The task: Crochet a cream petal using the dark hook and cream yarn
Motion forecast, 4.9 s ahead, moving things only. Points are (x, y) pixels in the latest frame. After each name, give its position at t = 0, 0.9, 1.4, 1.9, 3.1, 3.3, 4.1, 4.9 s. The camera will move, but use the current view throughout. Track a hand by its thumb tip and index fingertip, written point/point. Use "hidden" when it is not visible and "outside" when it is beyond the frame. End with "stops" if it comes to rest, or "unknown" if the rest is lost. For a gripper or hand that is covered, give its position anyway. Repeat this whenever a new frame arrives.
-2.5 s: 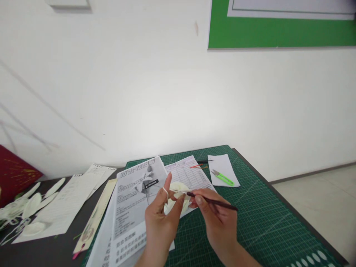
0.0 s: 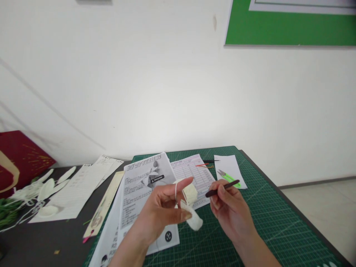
dark crochet hook: (219, 190) (211, 191) (208, 190) stops
cream crocheted petal: (192, 218) (194, 207) (193, 203) (194, 202) (195, 201) (195, 200) (193, 203) (194, 204)
left hand: (190, 214)/(192, 181) (197, 196)/(194, 179) (192, 195)/(189, 173) (196, 193)/(188, 173) (194, 192)/(182, 168) stops
right hand: (218, 186)/(214, 189) (208, 189)/(204, 188) stops

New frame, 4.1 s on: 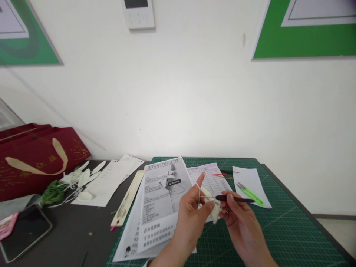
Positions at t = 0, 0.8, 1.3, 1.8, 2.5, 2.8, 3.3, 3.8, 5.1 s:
dark crochet hook: (230, 199) (231, 199) (231, 198) (230, 199) (231, 198) (230, 197) (231, 197) (232, 195) (256, 210)
left hand: (216, 201)/(200, 174) (217, 200)/(202, 173) (216, 201)/(202, 173) (217, 203)/(202, 173) (217, 201)/(202, 174) (216, 201)/(201, 174) (217, 201)/(201, 174) (218, 202)/(202, 174) (218, 200)/(208, 184)
right hand: (229, 196)/(225, 194) (230, 196)/(226, 195) (230, 196)/(226, 195) (229, 195)/(225, 194) (230, 195)/(227, 194) (229, 196)/(225, 195) (230, 195)/(227, 194) (233, 193)/(228, 193) (248, 207)/(241, 207)

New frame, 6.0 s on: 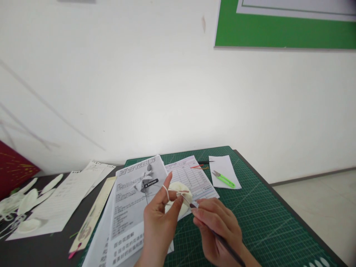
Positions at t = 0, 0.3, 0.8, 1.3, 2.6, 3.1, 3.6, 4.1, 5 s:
dark crochet hook: (211, 229) (201, 233) (195, 227) (209, 234) (219, 230) (228, 211) (211, 189) (208, 191) (212, 214)
cream crocheted petal: (186, 200) (186, 199) (186, 198) (185, 198) (186, 199) (189, 220) (191, 203) (191, 204) (192, 199)
left hand: (183, 194)/(176, 181) (181, 195)/(169, 177) (179, 200)/(167, 178) (178, 201)/(158, 178) (183, 197)/(176, 194) (185, 216)/(178, 213) (188, 206)/(184, 204) (186, 201)/(186, 204) (186, 199)/(172, 171)
right hand: (200, 218)/(191, 215) (195, 232)/(189, 225) (195, 230)/(186, 225) (199, 227)/(191, 220) (206, 222)/(195, 216) (218, 216)/(209, 213) (207, 186)/(202, 188) (205, 186)/(199, 189) (200, 209)/(198, 205)

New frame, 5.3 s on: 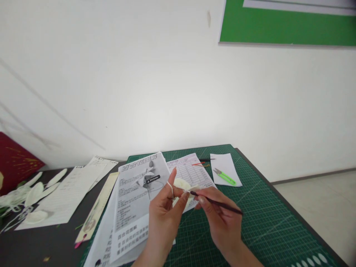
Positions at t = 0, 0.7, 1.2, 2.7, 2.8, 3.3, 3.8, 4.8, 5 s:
dark crochet hook: (212, 202) (216, 204) (219, 197) (211, 195) (209, 195) (210, 197) (210, 199) (205, 192) (205, 190)
cream crocheted petal: (191, 196) (191, 203) (193, 206) (195, 210) (196, 209) (196, 205) stops
left hand: (190, 193)/(186, 191) (189, 199)/(180, 171) (186, 203)/(182, 173) (195, 208)/(194, 205) (196, 206)/(195, 198) (192, 197)/(190, 179) (189, 193)/(185, 174) (192, 199)/(185, 173) (193, 198)/(184, 171)
right hand: (200, 201)/(197, 193) (205, 204)/(202, 202) (214, 197)/(211, 196) (204, 194)/(200, 194) (204, 193)/(200, 192) (200, 196)/(197, 194) (199, 199)/(197, 196) (203, 190)/(199, 188) (203, 189)/(200, 187)

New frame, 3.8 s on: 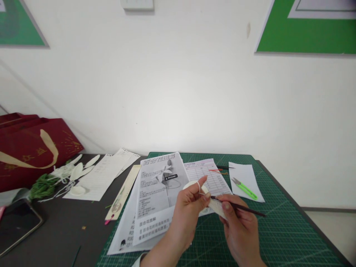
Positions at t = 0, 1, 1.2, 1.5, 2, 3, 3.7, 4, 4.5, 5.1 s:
dark crochet hook: (234, 205) (231, 197) (231, 195) (233, 195) (243, 197) (257, 207) (239, 196) (249, 199) (265, 218) (241, 235)
cream crocheted petal: (217, 208) (220, 207) (220, 207) (222, 210) (221, 213) (222, 212) (225, 215) (225, 215) (222, 212) (214, 199)
left hand: (215, 194)/(210, 176) (218, 200)/(209, 174) (219, 200)/(207, 173) (219, 201)/(205, 173) (219, 203)/(206, 175) (219, 201)/(205, 175) (222, 207)/(208, 175) (223, 206)/(207, 175) (221, 202)/(204, 174) (211, 195)/(210, 199)
right hand: (222, 203)/(219, 199) (228, 194)/(223, 192) (229, 194)/(224, 191) (231, 193)/(227, 192) (242, 195)/(236, 197) (248, 204)/(242, 203) (238, 191)/(234, 194) (249, 196)/(243, 199) (251, 214)/(243, 211) (229, 230)/(226, 218)

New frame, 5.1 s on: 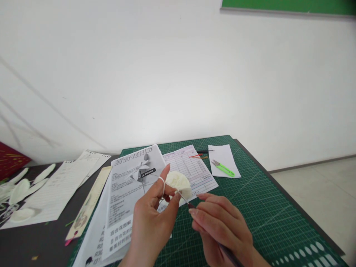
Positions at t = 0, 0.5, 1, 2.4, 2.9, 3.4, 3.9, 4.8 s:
dark crochet hook: (209, 231) (202, 232) (202, 230) (195, 232) (218, 234) (234, 215) (238, 217) (228, 201)
cream crocheted petal: (184, 194) (180, 191) (182, 191) (182, 195) (183, 199) (189, 230) (188, 250) (185, 242)
left hand: (181, 190)/(179, 195) (176, 186)/(173, 192) (175, 193)/(165, 173) (179, 194)/(170, 172) (183, 194)/(175, 198) (187, 221)/(186, 173) (185, 240)/(191, 184) (182, 229)/(188, 188)
right hand: (199, 225)/(190, 217) (195, 223)/(183, 215) (193, 221)/(183, 211) (189, 230)/(180, 224) (204, 222)/(192, 219) (221, 218)/(210, 217) (226, 227)/(216, 226) (223, 203)/(218, 202)

